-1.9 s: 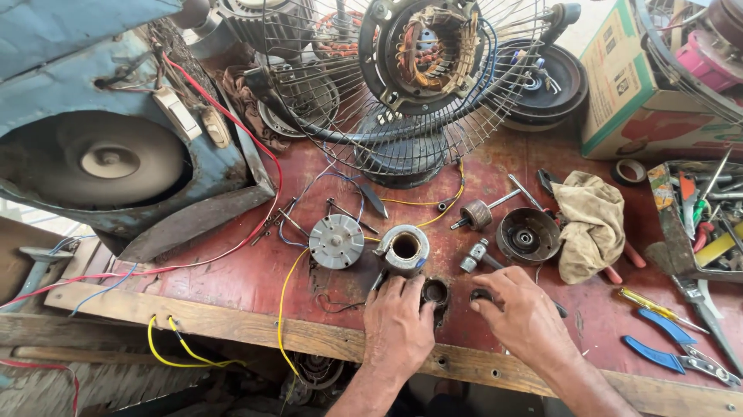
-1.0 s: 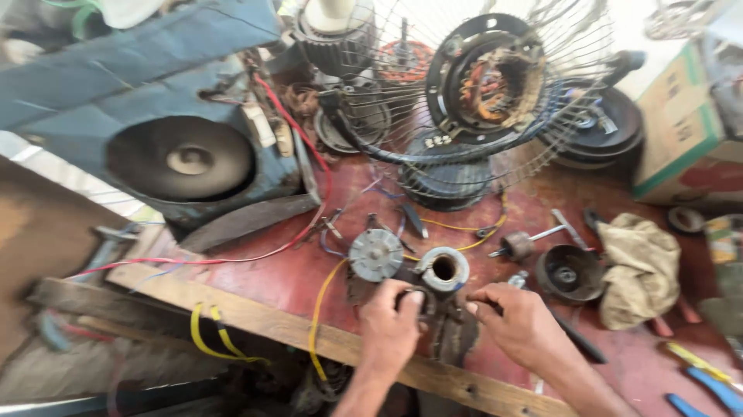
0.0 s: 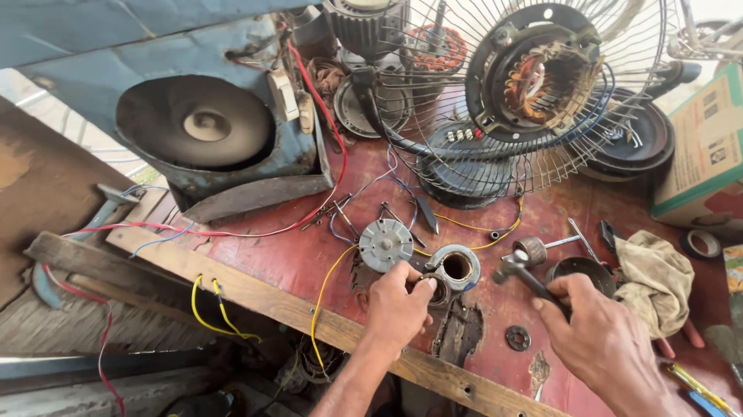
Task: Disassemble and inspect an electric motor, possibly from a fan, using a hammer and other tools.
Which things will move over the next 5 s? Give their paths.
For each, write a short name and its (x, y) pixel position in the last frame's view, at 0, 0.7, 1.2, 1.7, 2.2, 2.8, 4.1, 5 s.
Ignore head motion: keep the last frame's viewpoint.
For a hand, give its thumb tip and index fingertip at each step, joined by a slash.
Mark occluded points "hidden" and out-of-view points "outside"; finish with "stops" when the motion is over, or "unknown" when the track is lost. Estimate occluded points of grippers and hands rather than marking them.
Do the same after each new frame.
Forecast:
small hammer with black handle: (536, 286) (475, 307) (487, 300) (495, 285) (476, 277) (515, 320) (518, 304) (523, 310)
right hand: (538, 300)/(559, 290) (501, 303)/(498, 278) (500, 300)/(494, 273) (463, 299)/(475, 285) (479, 290)/(481, 265) (515, 307)/(517, 275) (487, 304)/(497, 272) (511, 304)/(511, 266)

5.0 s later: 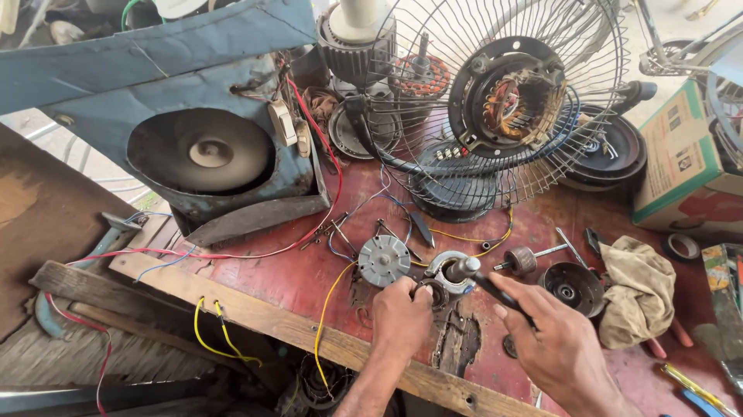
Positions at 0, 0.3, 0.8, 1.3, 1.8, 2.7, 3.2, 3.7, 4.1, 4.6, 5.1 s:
small hammer with black handle: (492, 290) (482, 283) (482, 259) (502, 269) (501, 261) hidden hidden (557, 295) (633, 330) stops
small round metal bearing cup: (431, 294) (433, 292) (433, 293) (438, 295) (434, 306) (434, 294) (432, 293) (345, 268) (348, 253) (341, 261) (341, 261)
black slotted retainer disc: (511, 345) (511, 345) (511, 345) (511, 345) (511, 345) (511, 345) (511, 345) (511, 345) (523, 340) (478, 300) (480, 291)
left hand: (428, 285)/(420, 297) (429, 283)/(420, 296) (431, 286)/(422, 298) (437, 289)/(433, 304) (437, 300)/(436, 300) (427, 283)/(416, 292) (428, 283)/(417, 288) (343, 259)/(342, 262) (351, 257)/(340, 242) (473, 307)/(479, 302) (465, 292)/(472, 281)
right hand: (502, 308)/(500, 272) (506, 317)/(485, 280) (510, 312)/(491, 279) (470, 306)/(480, 275) (474, 296)/(472, 267) (498, 302)/(481, 273) (493, 308)/(483, 281) (545, 321)/(547, 301) (515, 350)/(507, 314) (495, 302)/(480, 286) (490, 307)/(496, 296)

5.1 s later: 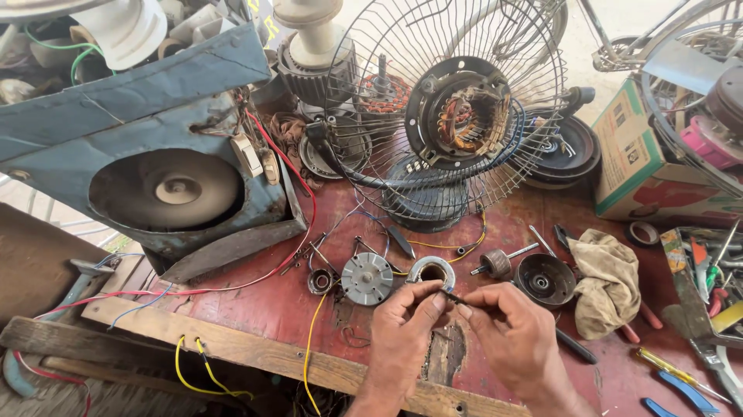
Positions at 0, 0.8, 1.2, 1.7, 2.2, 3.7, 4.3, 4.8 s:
small hammer with black handle: (564, 339) (564, 339) (564, 339) (522, 293) (456, 252) (293, 212) (308, 212) (319, 212)
black slotted retainer disc: (450, 297) (464, 305) (436, 288) (418, 272) (412, 262) stops
brown felt washer: hidden hidden (505, 316) (486, 322) stops
left hand: (438, 298)/(444, 287) (457, 308)/(460, 287) (446, 299)/(448, 278) (425, 281)/(413, 253) (420, 269)/(405, 241) (423, 264)/(410, 247) (427, 265)/(407, 243) (429, 264)/(396, 230)
right hand: (464, 310)/(469, 299) (471, 321)/(476, 307) (491, 320)/(498, 310) (539, 325)/(544, 305) (504, 295)/(512, 270) (461, 275)/(448, 246) (456, 286)/(442, 259) (468, 285)/(452, 256)

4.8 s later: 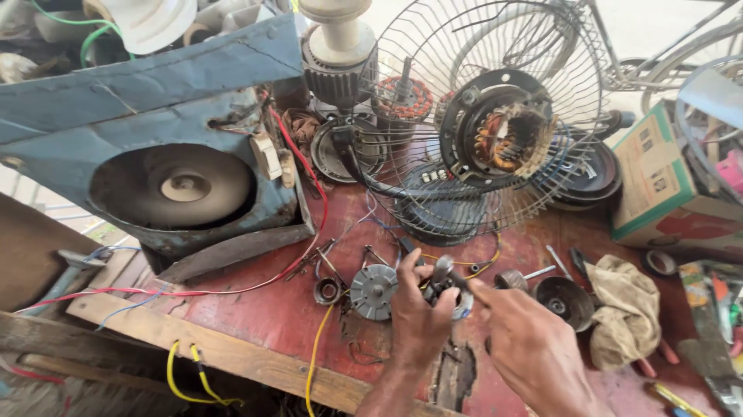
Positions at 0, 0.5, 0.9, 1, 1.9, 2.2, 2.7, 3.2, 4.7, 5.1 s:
small hammer with black handle: (462, 283) (471, 270) (466, 286) (474, 281) (477, 277) (490, 276) (488, 274) (617, 220) (538, 215) (520, 255)
black slotted retainer disc: (438, 291) (440, 283) (439, 289) (441, 285) (453, 275) (453, 269) (450, 270) (402, 245) (384, 218) hidden
table fan with wire cage and exposed coils: (497, 129) (497, 129) (497, 129) (497, 129) (497, 129) (497, 129) (497, 129) (497, 129) (460, 133) (465, 129)
left hand: (450, 288)/(416, 250) (452, 284)/(417, 247) (452, 285)/(423, 245) (453, 285)/(423, 245) (466, 272)/(439, 242) (464, 267)/(442, 246) (467, 268)/(440, 252) (415, 239)/(375, 220) (395, 220)/(384, 208) (407, 215)/(394, 197)
right hand: (495, 315)/(480, 284) (499, 311)/(484, 277) (489, 321)/(479, 280) (496, 317)/(485, 276) (480, 298)/(488, 284) (492, 294)/(499, 279) (498, 296)/(501, 273) (584, 218)/(585, 230) (541, 218)/(542, 216) (547, 186)/(545, 205)

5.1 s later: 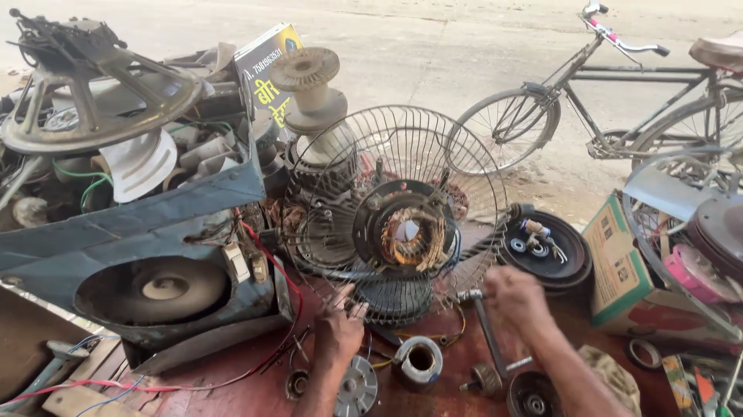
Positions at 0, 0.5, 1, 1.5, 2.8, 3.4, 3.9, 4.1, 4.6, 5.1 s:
small hammer with black handle: (486, 328) (486, 328) (486, 328) (486, 328) (486, 328) (487, 332) (500, 317) (515, 326) (455, 357) (452, 352)
table fan with wire cage and exposed coils: (404, 229) (400, 240) (394, 240) (422, 228) (415, 226) stops
left hand: (362, 304)/(351, 287) (360, 304)/(355, 288) (360, 306)/(353, 296) (378, 292)/(372, 277) (424, 366)/(412, 339) (423, 371)/(410, 345) (424, 370)/(410, 345) (424, 371)/(410, 344) (422, 375)/(410, 351) (420, 379)/(410, 349)
right hand: (494, 271)/(494, 289) (460, 205)/(450, 224) (455, 210)/(455, 207) (494, 245)/(492, 229) (489, 355)/(489, 347) (483, 388)/(479, 382) (502, 347)/(507, 338) (523, 362)/(524, 345) (456, 412)/(461, 374) (453, 412)/(452, 379)

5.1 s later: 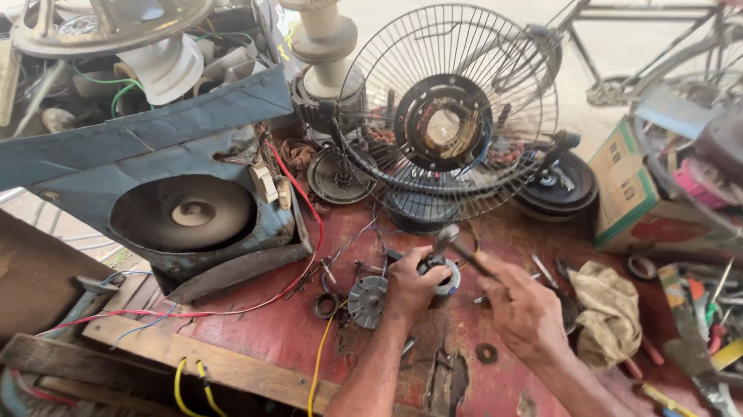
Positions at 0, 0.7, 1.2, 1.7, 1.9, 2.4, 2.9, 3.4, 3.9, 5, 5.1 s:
small hammer with black handle: (469, 259) (474, 255) (464, 256) (458, 270) (471, 255) (460, 260) (458, 268) (456, 263) (449, 267) (447, 261) (450, 268)
left hand: (445, 270)/(433, 250) (443, 267)/(426, 253) (443, 266)/(428, 254) (432, 268)/(415, 231) (437, 267)/(410, 229) (438, 267)/(409, 228) (435, 268)/(410, 225) (438, 267)/(408, 222) (433, 273)/(406, 226) stops
right hand: (482, 283)/(480, 258) (483, 282)/(484, 256) (477, 284)/(473, 258) (472, 291)/(471, 265) (480, 280)/(479, 256) (478, 285)/(476, 261) (472, 293)/(472, 267) (478, 284)/(475, 262) (466, 299)/(459, 274) (460, 288)/(458, 261) (460, 293)/(454, 261)

